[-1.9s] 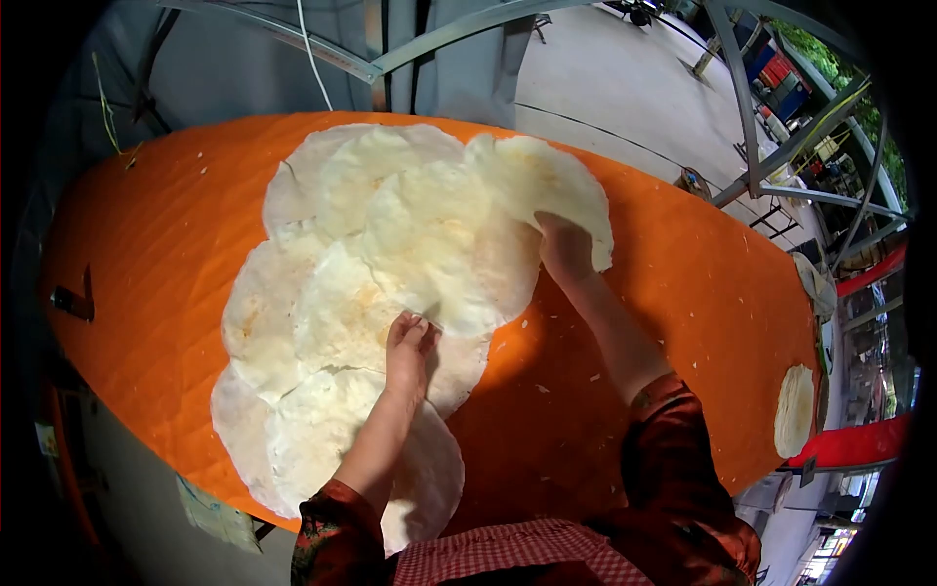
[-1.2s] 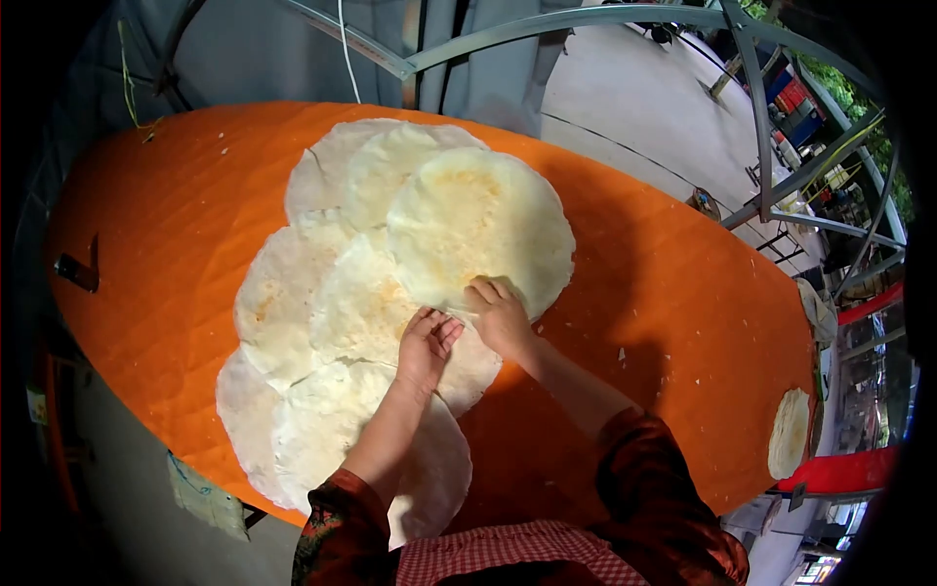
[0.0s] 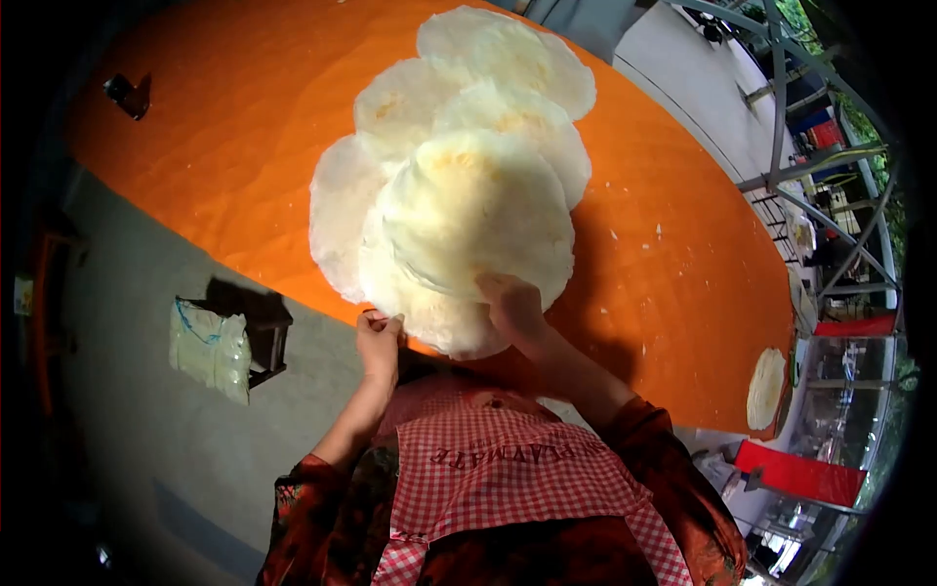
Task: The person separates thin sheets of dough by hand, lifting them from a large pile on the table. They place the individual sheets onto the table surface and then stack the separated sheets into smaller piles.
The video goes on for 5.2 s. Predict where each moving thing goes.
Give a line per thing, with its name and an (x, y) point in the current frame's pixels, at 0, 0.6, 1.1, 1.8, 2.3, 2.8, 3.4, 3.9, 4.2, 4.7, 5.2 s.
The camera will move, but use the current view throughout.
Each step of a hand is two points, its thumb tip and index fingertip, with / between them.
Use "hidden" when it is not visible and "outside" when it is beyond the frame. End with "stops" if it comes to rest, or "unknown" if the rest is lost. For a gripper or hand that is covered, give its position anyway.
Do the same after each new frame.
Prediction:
stack of thin round dough sheets: (476, 217) (466, 253) (506, 222) (570, 294) (624, 297) (627, 294) (624, 274) stops
stack of thin round dough sheets: (520, 120) (520, 120) (520, 120) (520, 120) (520, 120) (520, 120) (512, 147) (509, 141) (515, 137) (578, 78) (535, 72)
left hand: (399, 316)/(385, 316) (405, 319)/(409, 325) (416, 303)/(409, 287) (511, 309)/(506, 291) (572, 298)/(568, 291) (570, 295)/(562, 283) (457, 176)/(452, 170) (444, 168)/(434, 167) (455, 145)/(450, 144) (480, 75)/(486, 83) (471, 78)/(478, 82)
right hand: (490, 300)/(486, 291) (421, 336)/(432, 316) (536, 266)/(531, 258) (618, 337)/(619, 321) (668, 336)/(656, 333) (674, 326)/(682, 330) (480, 215)/(491, 182) (490, 222)/(494, 179) (491, 220)/(497, 180) (608, 38)/(608, 44) (515, 83)/(520, 79)

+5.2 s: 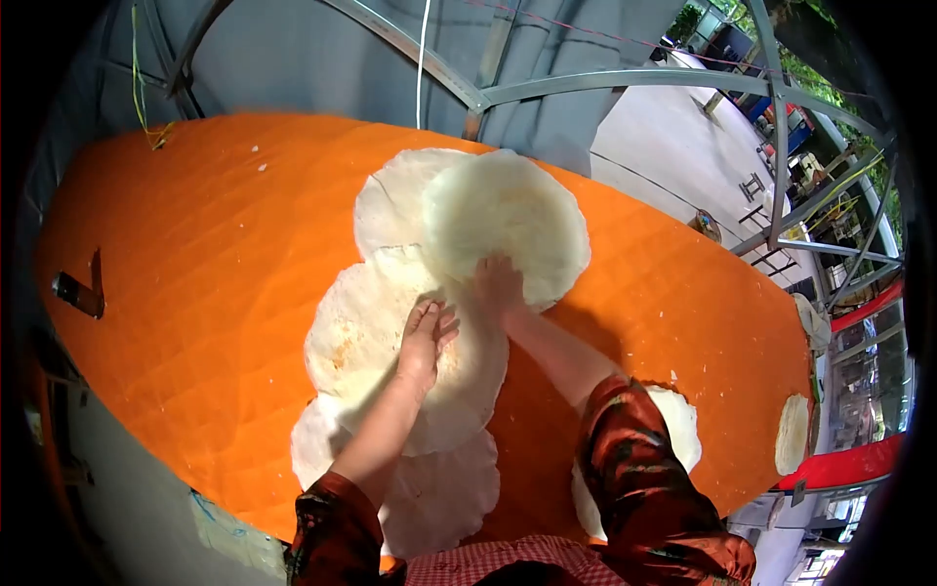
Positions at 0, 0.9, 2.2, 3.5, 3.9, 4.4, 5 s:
stack of thin round dough sheets: (505, 231) (502, 219) (407, 344) (393, 464) (391, 459) (388, 455) (407, 460)
left hand: (431, 305)/(440, 301) (433, 410)/(423, 388) (359, 459)/(360, 434) (360, 549)/(357, 548) (374, 564)/(371, 560) (336, 549)/(332, 525) (360, 525)/(350, 507)
right hand: (485, 271)/(490, 262) (473, 232)/(478, 234) (343, 420)/(355, 399) (361, 547)/(362, 535) (356, 534)/(349, 523) (491, 515)/(478, 483) (489, 443)/(492, 440)

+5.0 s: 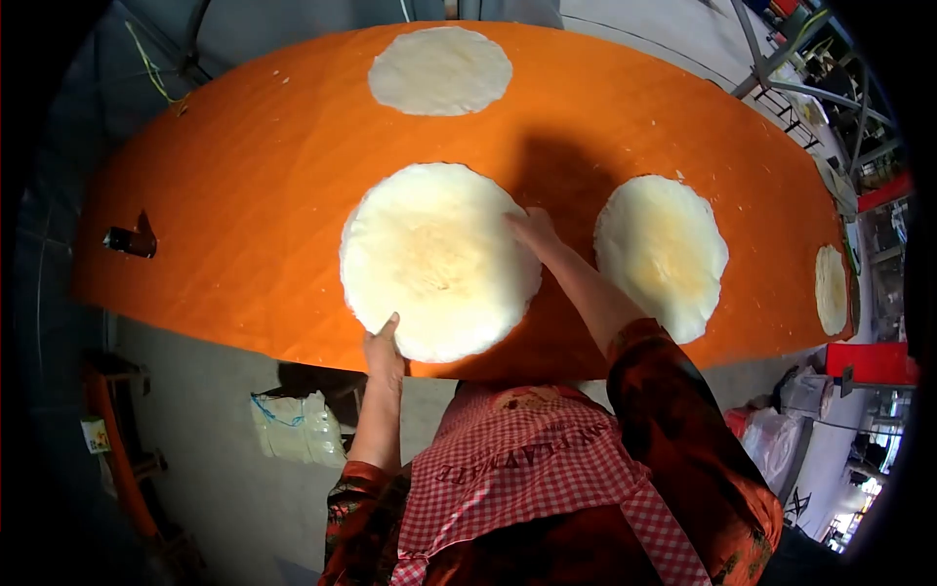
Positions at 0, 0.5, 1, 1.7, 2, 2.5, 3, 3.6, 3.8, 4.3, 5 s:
stack of thin round dough sheets: (439, 262) (438, 259) (467, 272) (469, 273) (471, 272) (474, 272) (458, 282) (468, 275) (474, 284) (478, 277) (483, 271)
left hand: (394, 314)/(386, 306) (390, 317)/(391, 309) (435, 342)/(444, 334) (407, 319)/(402, 312) (417, 331)/(415, 325) (396, 334)/(409, 326) (404, 341)/(405, 342) (413, 324)/(414, 327) (414, 314)/(413, 311) (411, 329)/(412, 328) (413, 326)/(407, 333)
right hand: (505, 215)/(510, 221) (532, 269)/(535, 280) (558, 263)/(553, 264) (552, 237)/(547, 238) (544, 235)/(552, 223) (442, 358)/(444, 323) (441, 334)/(444, 331) (433, 359)/(440, 351) (482, 384)/(489, 382) (556, 296)/(556, 299) (554, 279)/(563, 280)

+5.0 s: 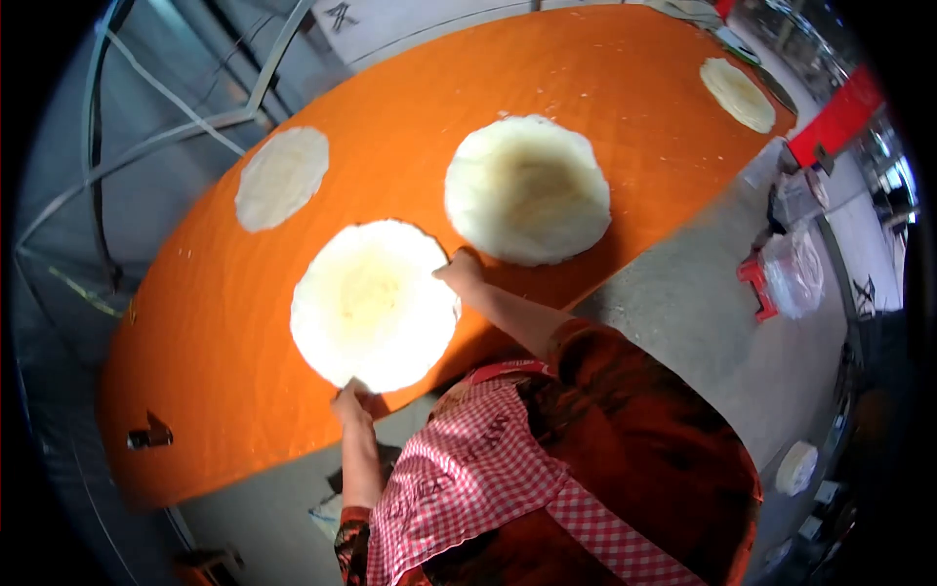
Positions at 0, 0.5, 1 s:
left hand: (355, 378)/(353, 385) (336, 379)/(340, 368) (322, 372)/(324, 357)
right hand: (437, 273)/(447, 269) (419, 285)/(413, 274) (425, 276)/(418, 243)

